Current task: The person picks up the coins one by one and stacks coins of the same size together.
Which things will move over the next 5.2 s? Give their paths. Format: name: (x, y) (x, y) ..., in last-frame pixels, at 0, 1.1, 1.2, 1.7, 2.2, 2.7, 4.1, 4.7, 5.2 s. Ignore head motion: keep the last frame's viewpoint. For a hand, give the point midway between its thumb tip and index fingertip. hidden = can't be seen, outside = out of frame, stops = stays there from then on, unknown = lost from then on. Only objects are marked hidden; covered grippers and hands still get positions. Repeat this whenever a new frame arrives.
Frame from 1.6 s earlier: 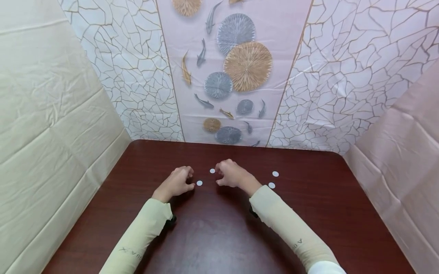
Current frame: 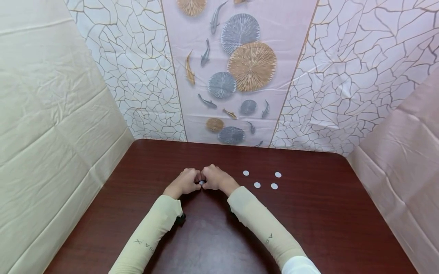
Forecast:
small silver coin: (202, 183) (205, 190) (206, 191) (208, 194) stops
left hand: (205, 183) (208, 190) (209, 192) stops
right hand: (209, 185) (213, 191) (214, 193) (216, 190) (223, 173) (219, 169) (218, 171) (217, 171) (219, 176)

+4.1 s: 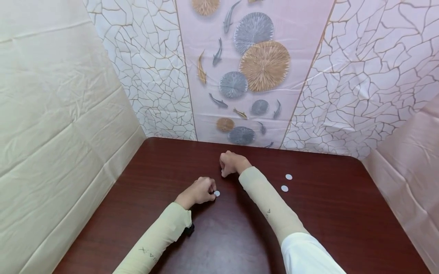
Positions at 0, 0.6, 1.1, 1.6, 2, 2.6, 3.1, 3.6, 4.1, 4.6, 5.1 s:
small silver coin: (223, 172) (222, 169) (224, 175) (222, 184) (219, 190) (217, 192) stops
right hand: (228, 171) (227, 171) (228, 176) (227, 184) (225, 191) stops

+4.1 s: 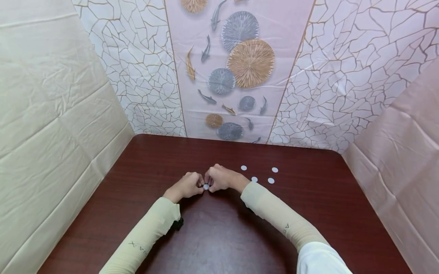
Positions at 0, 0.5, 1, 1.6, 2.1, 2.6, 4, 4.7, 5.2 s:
medium silver coin: (254, 179) (254, 179) (254, 179) (254, 179) (254, 179) hidden (254, 179) (250, 177) (241, 179)
right hand: (212, 187) (213, 187) (213, 187) (217, 184) (235, 178) (253, 177) (260, 180) (257, 179) (246, 181)

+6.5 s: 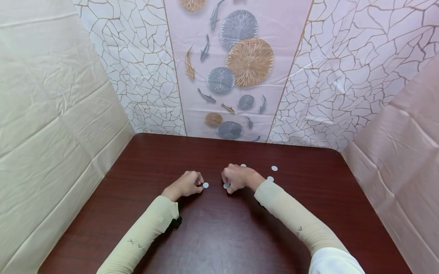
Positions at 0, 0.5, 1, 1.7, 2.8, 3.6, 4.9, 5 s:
left hand: (208, 186) (211, 182) (223, 183) (228, 185) stops
right hand: (232, 186) (231, 187) (232, 186) (233, 185) (246, 164) (246, 166) (248, 171) (247, 172)

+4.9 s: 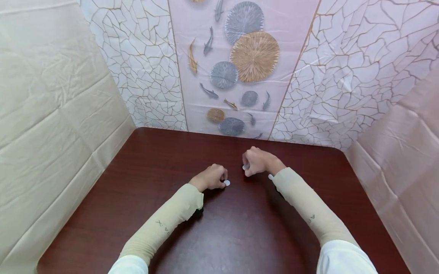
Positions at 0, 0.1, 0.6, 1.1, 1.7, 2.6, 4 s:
medium silver coin: (246, 167) (245, 168) (235, 177) (229, 181) stops
right hand: (250, 169) (249, 170) (241, 178) (234, 182) stops

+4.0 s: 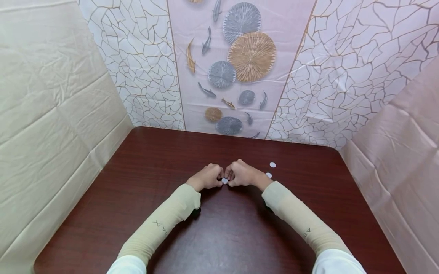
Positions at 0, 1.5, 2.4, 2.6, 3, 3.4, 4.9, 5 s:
large silver coin: (269, 175) (269, 175) (268, 175) (268, 175) (268, 175) (268, 175) (246, 182) (245, 182)
right hand: (231, 181) (270, 172) (272, 176) (273, 176) (275, 176) (275, 175) (251, 182) (250, 183)

